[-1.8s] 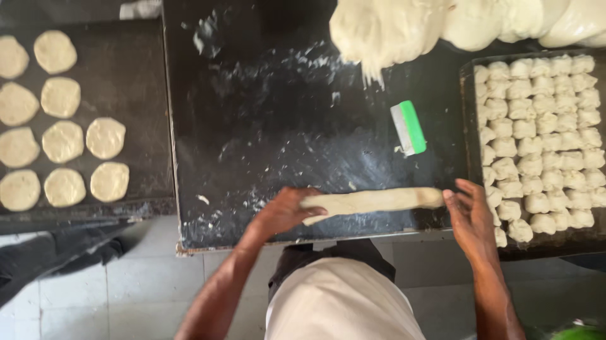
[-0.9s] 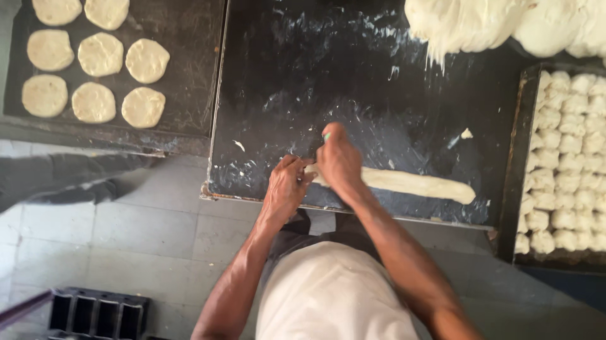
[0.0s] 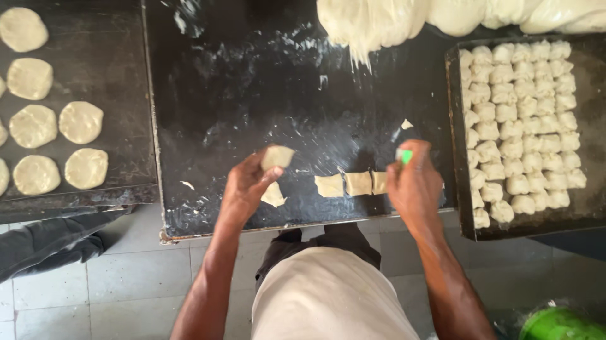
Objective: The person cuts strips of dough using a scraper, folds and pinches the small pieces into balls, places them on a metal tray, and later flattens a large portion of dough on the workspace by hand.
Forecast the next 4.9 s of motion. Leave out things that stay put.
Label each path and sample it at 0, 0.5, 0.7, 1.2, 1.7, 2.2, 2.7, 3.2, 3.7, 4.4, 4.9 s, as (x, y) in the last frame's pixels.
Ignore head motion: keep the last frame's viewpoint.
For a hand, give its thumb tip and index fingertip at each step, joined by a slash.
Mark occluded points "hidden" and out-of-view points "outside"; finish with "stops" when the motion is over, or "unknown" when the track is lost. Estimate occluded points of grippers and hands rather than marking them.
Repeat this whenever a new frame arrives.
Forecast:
green-handled dough scraper: (404, 156) (434, 152) (392, 132) (376, 99) stops
small dough piece: (277, 158) (296, 193) (337, 189) (313, 162) (326, 167) (314, 180) (356, 219) (399, 176) (599, 215) (574, 187) (574, 187)
small dough piece: (381, 182) (381, 182) (381, 182) (381, 182) (381, 182) (381, 182) (381, 182) (381, 182) (381, 182) (365, 152) (347, 107)
small dough piece: hidden (417, 180) (417, 180) (417, 180) (417, 180) (417, 180) (417, 180) (417, 180) (417, 180) (403, 160) (377, 163)
left hand: (281, 170)/(276, 153) (297, 196)/(293, 185) (339, 198)/(330, 185) (311, 168)/(308, 159) (323, 178)/(324, 151) (311, 179)/(324, 164) (338, 177)/(343, 159) (394, 179)/(399, 178) (440, 160)/(459, 150) (356, 158)/(359, 147) (350, 110)/(346, 97)
right hand: (389, 164)/(403, 148) (422, 157)/(438, 141) (387, 114)/(393, 94) (380, 151)/(358, 137) (338, 180)/(347, 169) (320, 193)/(314, 180) (364, 221)/(358, 215) (399, 202)/(406, 180) outside (380, 178)/(387, 172) (359, 153)/(352, 146)

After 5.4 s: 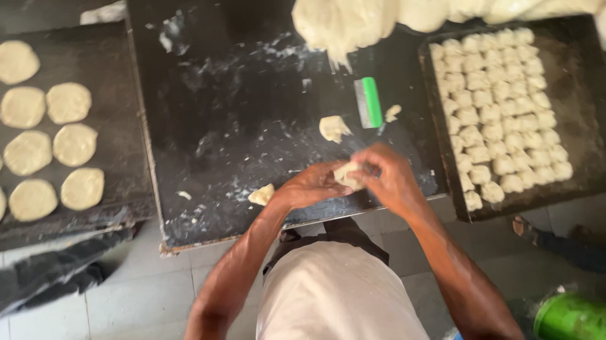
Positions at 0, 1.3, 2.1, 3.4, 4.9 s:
small dough piece: (359, 183) (359, 183) (359, 183) (300, 179) (448, 154)
small dough piece: (348, 175) (393, 176) hidden (549, 43) (549, 43)
left hand: (346, 187)/(354, 166) (372, 182)/(388, 181) (352, 168)/(353, 158) (305, 184)/(311, 171) (432, 171)/(436, 145)
right hand: (352, 174)/(355, 161) (380, 207)/(384, 185) (535, 51)/(594, 26) (303, 190)/(303, 178) (465, 146)/(454, 138)

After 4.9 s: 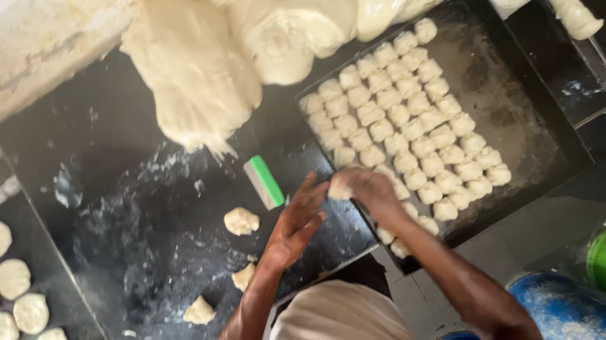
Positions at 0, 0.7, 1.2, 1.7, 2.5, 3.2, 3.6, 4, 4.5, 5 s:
triangular dough piece: (199, 312) (199, 312) (199, 312) (199, 312) (199, 312) (199, 312) (199, 312) (180, 293) (177, 239) (226, 192)
small dough piece: (244, 277) (249, 276) (236, 197) (243, 269) (238, 277) (321, 207) (477, 62) hidden hidden hidden
small dough piece: (241, 221) (241, 221) (241, 221) (241, 221) (241, 221) (241, 221) (241, 221) (241, 221) (214, 208) hidden
left hand: (320, 219)/(318, 189) (248, 290)/(252, 272) (238, 202)/(228, 191) (245, 274)/(242, 245) (243, 291)/(240, 266) (310, 209)/(322, 197) (237, 196)/(242, 179) (191, 300)/(190, 283) (192, 245)/(174, 227) (233, 185)/(227, 175)
right hand: (348, 177)/(338, 170) (402, 64)/(395, 58) (249, 219)/(244, 214) (261, 271)/(260, 257) (256, 273)/(251, 262) (323, 222)/(317, 208) (498, 68)/(496, 57) (419, 81)/(436, 58) (226, 221)/(219, 217) (277, 221)/(268, 215)

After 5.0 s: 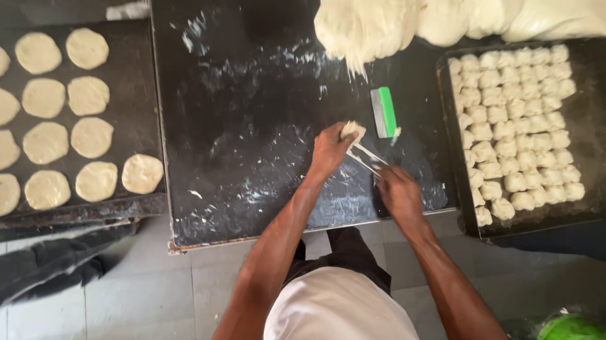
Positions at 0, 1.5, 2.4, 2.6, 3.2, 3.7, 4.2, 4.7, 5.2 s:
green-handled dough scraper: (383, 112) (383, 112) (383, 112) (383, 112) (383, 112) (372, 107) (398, 162) stops
triangular dough piece: (352, 132) (383, 176) outside hidden hidden hidden hidden hidden hidden
small dough piece: hidden (364, 142) (364, 142) (364, 142) (340, 164) (283, 180) (268, 112) hidden hidden
large dough portion: (365, 26) (365, 26) (365, 26) (365, 26) (365, 26) (365, 26) (365, 26) (346, 0) (367, 46)
tiny dough scrap: (397, 134) (397, 134) (397, 134) (397, 134) (389, 154) hidden hidden hidden hidden
left hand: (357, 130)/(351, 119) (370, 187)/(368, 177) (390, 131)/(390, 122) (342, 142)/(340, 133) (336, 164)/(342, 155) (280, 183)/(286, 174) (266, 113)/(262, 112) outside (371, 41)/(365, 34)
right hand: (385, 178)/(380, 169) (416, 187)/(410, 166) outside (555, 120)/(603, 108) (386, 161)/(384, 154) (358, 129)/(366, 104) (398, 127)/(395, 114) outside (384, 42)/(377, 22)

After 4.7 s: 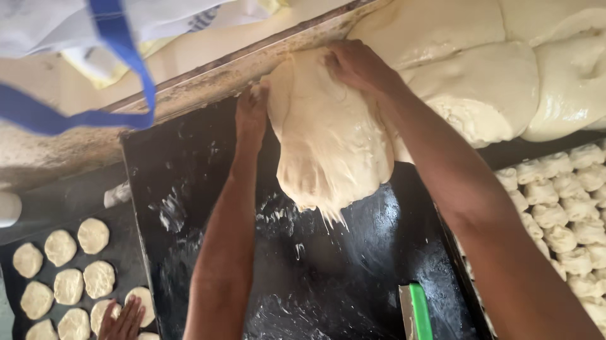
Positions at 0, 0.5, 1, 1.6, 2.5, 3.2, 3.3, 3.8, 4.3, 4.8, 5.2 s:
green-handled dough scraper: (416, 313) (416, 313) (416, 301) (417, 287) (429, 335) stops
large dough portion: (328, 132) (342, 204) (312, 259) (278, 257) (283, 281) (260, 278) (264, 277) (268, 282) (268, 282) (268, 282) (276, 285)
left hand: (269, 85)/(253, 82) (333, 220)/(338, 190) (219, 281)/(248, 208) (200, 315)/(177, 298) (303, 339)/(273, 266) outside/(257, 318) outside/(259, 322) outside/(231, 307) outside (266, 305)/(280, 267) (295, 305)/(275, 255)
right hand: (322, 60)/(331, 52) (344, 225)/(346, 181) outside (409, 296)/(432, 270) (283, 304)/(285, 263) outside/(279, 306) outside/(287, 315) (580, 167)/(588, 139) (501, 91)/(514, 66) (378, 285)/(338, 247) (276, 252)/(277, 202)

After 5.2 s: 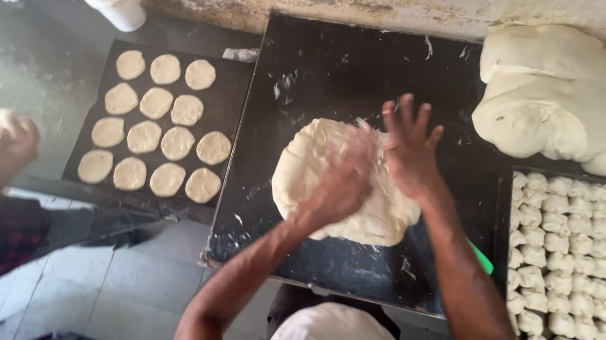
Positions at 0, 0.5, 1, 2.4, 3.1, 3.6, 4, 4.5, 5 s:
large dough portion: (343, 184) (334, 149) (315, 185) (353, 180) (327, 194) (343, 192) (343, 193) (349, 183) (340, 192)
left hand: (374, 191)/(373, 149) (324, 223)/(330, 170) (231, 180)/(228, 164) (223, 166)/(243, 127) (310, 250)/(311, 203) (303, 123)/(297, 118) (302, 166)/(301, 143) (299, 147)/(298, 101) (326, 148)/(321, 113)
right hand: (377, 147)/(391, 113) (314, 173)/(320, 142) (418, 241)/(422, 227) (502, 202)/(485, 157) (315, 239)/(331, 203) (388, 142)/(395, 147) (362, 181)/(368, 161) (403, 159)/(422, 118) (346, 141)/(346, 130)

